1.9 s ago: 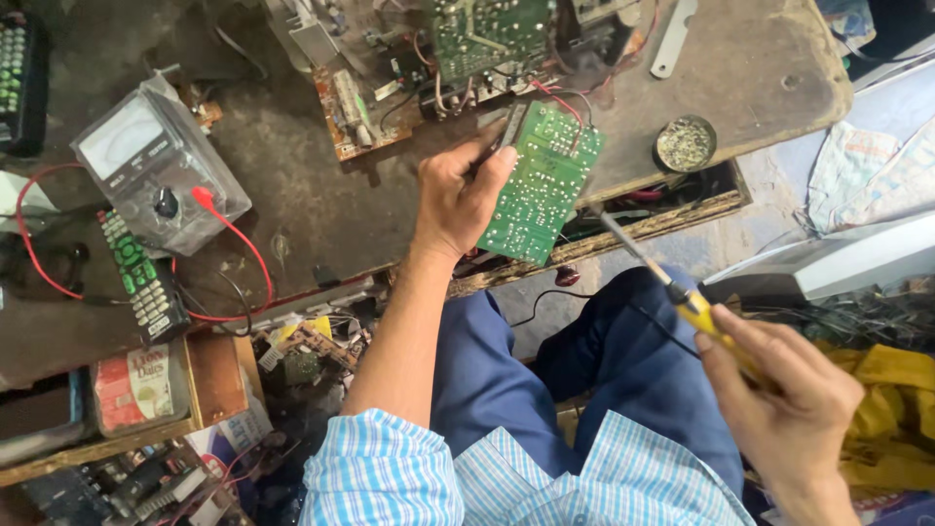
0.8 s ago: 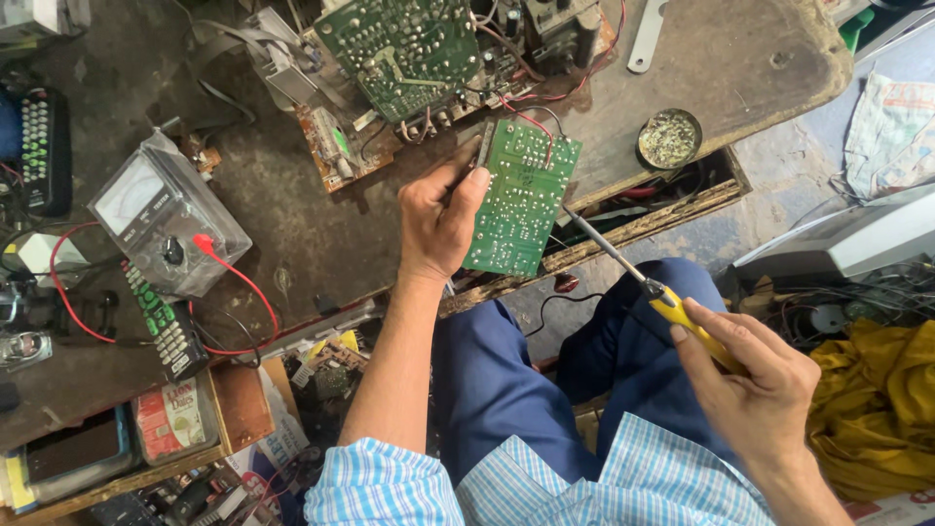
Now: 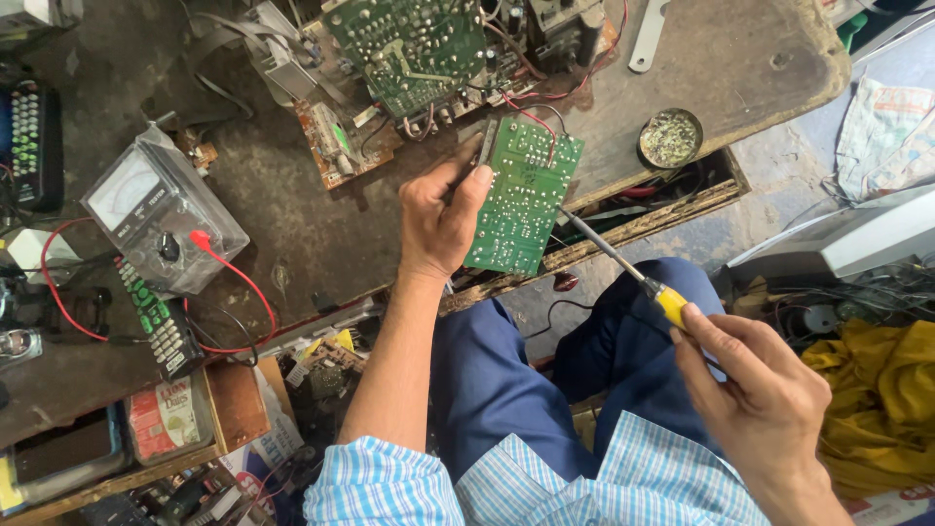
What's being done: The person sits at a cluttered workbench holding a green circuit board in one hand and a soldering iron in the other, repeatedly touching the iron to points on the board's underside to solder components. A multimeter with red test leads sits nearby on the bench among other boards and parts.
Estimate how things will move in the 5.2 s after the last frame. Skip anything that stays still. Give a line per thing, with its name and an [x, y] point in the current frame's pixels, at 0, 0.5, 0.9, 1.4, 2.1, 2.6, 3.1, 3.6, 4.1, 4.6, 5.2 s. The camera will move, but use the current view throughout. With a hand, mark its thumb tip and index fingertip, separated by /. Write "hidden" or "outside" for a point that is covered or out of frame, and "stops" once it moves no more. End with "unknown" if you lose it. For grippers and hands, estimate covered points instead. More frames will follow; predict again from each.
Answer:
green circuit board: [523, 196] [499, 214] [485, 222] [478, 228] [439, 239] [431, 242] [438, 245] [441, 242] [439, 242] stops
yellow-handled soldering iron: [662, 297] [640, 321] [627, 330] [617, 331] [572, 333] [569, 314] [567, 316] [574, 309] [574, 308] [567, 309] [567, 301]
left hand: [482, 170]/[480, 136] [455, 189]/[456, 151] [441, 197]/[443, 158] [434, 203]/[437, 165] [398, 215]/[403, 178] [390, 223]/[397, 187] stops
right hand: [681, 334]/[693, 307] [659, 360]/[669, 330] [647, 377]/[649, 342] [637, 379]/[638, 345] [593, 378]/[597, 345] [603, 354]/[589, 325] [597, 347]/[584, 323] [603, 342]/[596, 316] [601, 340]/[594, 312] [596, 342]/[589, 317] [593, 334]/[587, 305]

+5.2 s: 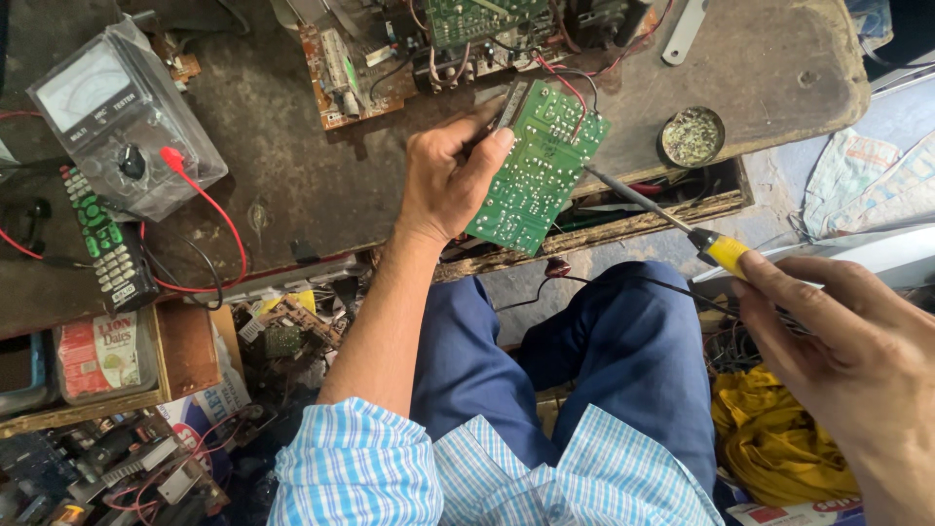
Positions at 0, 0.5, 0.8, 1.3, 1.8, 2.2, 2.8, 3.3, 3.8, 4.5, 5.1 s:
green circuit board: [536, 168] [535, 168] [537, 167] [538, 165] [534, 170] [532, 170] [528, 168] [531, 165] [536, 165] [534, 164] [559, 168]
left hand: [503, 134]/[505, 97] [501, 135]/[501, 101] [503, 134]/[505, 99] [504, 132]/[506, 98] [499, 138]/[500, 102] [498, 139]/[498, 103] [494, 136]/[497, 100] [496, 133]/[496, 101] [502, 132]/[504, 97] [500, 133]/[503, 99] [525, 134]/[522, 104]
right hand: [742, 289]/[750, 252] [741, 283]/[745, 245] [741, 283]/[747, 243] [742, 281]/[748, 243] [734, 283]/[740, 246] [736, 281]/[743, 242] [737, 279]/[740, 247] [735, 278]/[738, 242] [740, 281]/[746, 247] [738, 274]/[748, 246] [870, 368]/[904, 323]

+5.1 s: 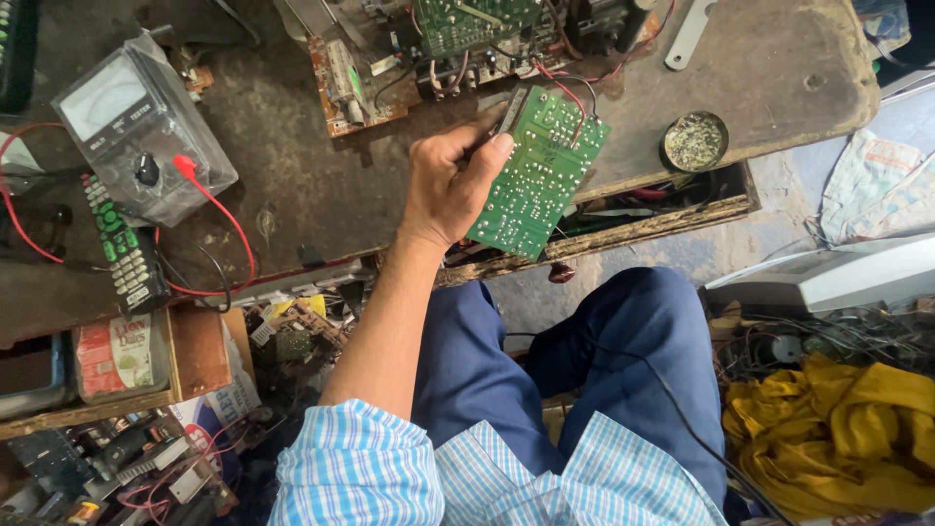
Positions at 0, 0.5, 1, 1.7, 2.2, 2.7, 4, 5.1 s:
green circuit board: [538, 174] [500, 181] [462, 167] [440, 159] [437, 161] stops
yellow-handled soldering iron: hidden hidden [647, 305] [576, 275] [573, 259] [573, 255] [563, 250] [552, 259]
left hand: [501, 141]/[502, 110] [462, 151]/[466, 122] [426, 133]/[430, 97] [402, 128]/[405, 91] [398, 131]/[403, 97] stops
right hand: [842, 376]/[879, 331] [761, 390]/[801, 352] [668, 354]/[695, 313] [597, 316]/[609, 280] [601, 305]/[605, 259] [606, 302]/[608, 255] [593, 296]/[595, 250] [584, 309]/[580, 259]

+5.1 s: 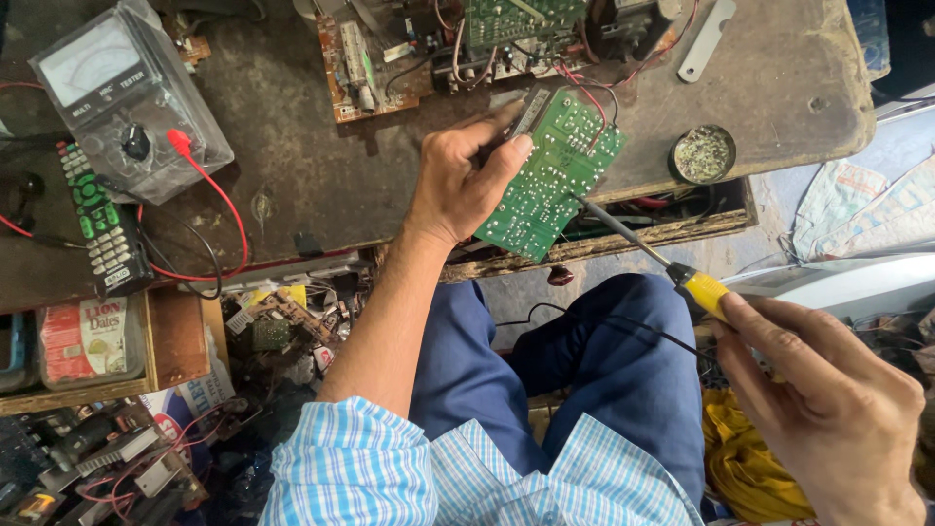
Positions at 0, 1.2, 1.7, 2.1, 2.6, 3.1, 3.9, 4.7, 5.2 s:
green circuit board: [551, 177] [567, 163] [559, 154] [563, 145] [556, 141] [562, 144] [549, 136] [607, 92] [598, 94]
yellow-handled soldering iron: [694, 283] [728, 256] [698, 236] [705, 226] [685, 229] [704, 222] [674, 338] [707, 254] [671, 255]
left hand: [523, 142]/[516, 105] [540, 130]/[536, 95] [534, 120]/[528, 88] [535, 112]/[529, 81] [531, 107]/[524, 76] [534, 106]/[530, 75] [509, 90]/[512, 45] [567, 43]/[563, 4] [561, 42]/[560, 3]
right hand: [725, 335]/[733, 286] [760, 304]/[775, 262] [727, 265]/[740, 230] [737, 260]/[748, 229] [712, 247]/[714, 220] [728, 245]/[732, 215] [690, 386]/[713, 347] [730, 301]/[748, 266] [692, 297]/[703, 265]

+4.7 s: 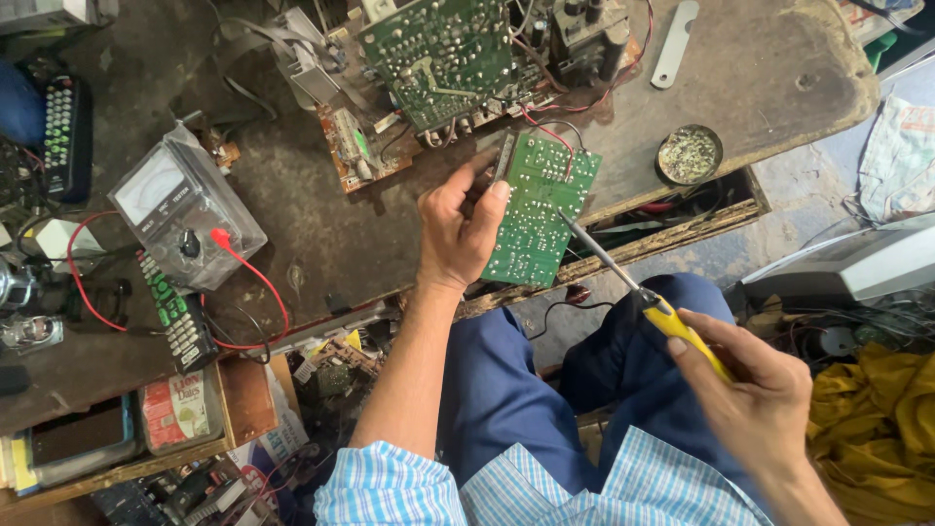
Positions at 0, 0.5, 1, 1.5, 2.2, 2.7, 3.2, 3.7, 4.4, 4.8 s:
green circuit board: [541, 207] [535, 209] [507, 223] [489, 234] [488, 243] [478, 246] [471, 247] [478, 245] [481, 248] [476, 252]
yellow-handled soldering iron: [656, 310] [637, 307] [608, 319] [586, 334] [602, 341] [587, 336] [577, 337] [613, 338] [586, 336] [577, 342]
left hand: [501, 184]/[497, 151] [496, 185]/[495, 150] [469, 196]/[469, 165] [447, 211]/[447, 174] [450, 220]/[450, 184] [441, 223]/[444, 186] [435, 224]/[437, 187] [441, 223]/[444, 186] [445, 224]/[447, 187] [439, 230]/[441, 192]
right hand: [679, 348]/[690, 316] [660, 341]/[665, 312] [630, 357]/[632, 327] [604, 367]/[602, 338] [619, 383]/[625, 357] [607, 377]/[610, 346] [596, 374]/[595, 350] [629, 374]/[637, 344] [606, 379]/[611, 349] [596, 385]/[601, 353]

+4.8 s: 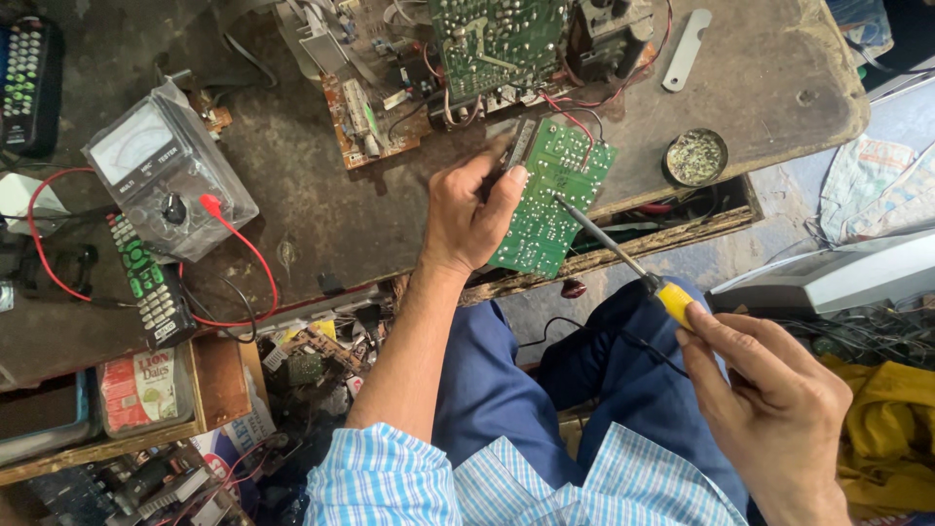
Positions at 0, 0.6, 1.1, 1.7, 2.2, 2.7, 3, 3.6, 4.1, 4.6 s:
yellow-handled soldering iron: [666, 292] [662, 291] [659, 290] [665, 290] [655, 284] [660, 297] [660, 286] [714, 279] [660, 298] [667, 272]
right hand: [684, 338]/[696, 302] [680, 335]/[693, 300] [678, 334]/[692, 301] [686, 334]/[697, 298] [676, 328]/[689, 293] [685, 342]/[697, 303] [682, 331]/[696, 296] [732, 321]/[756, 284] [683, 335]/[696, 299] [694, 310]/[699, 273]

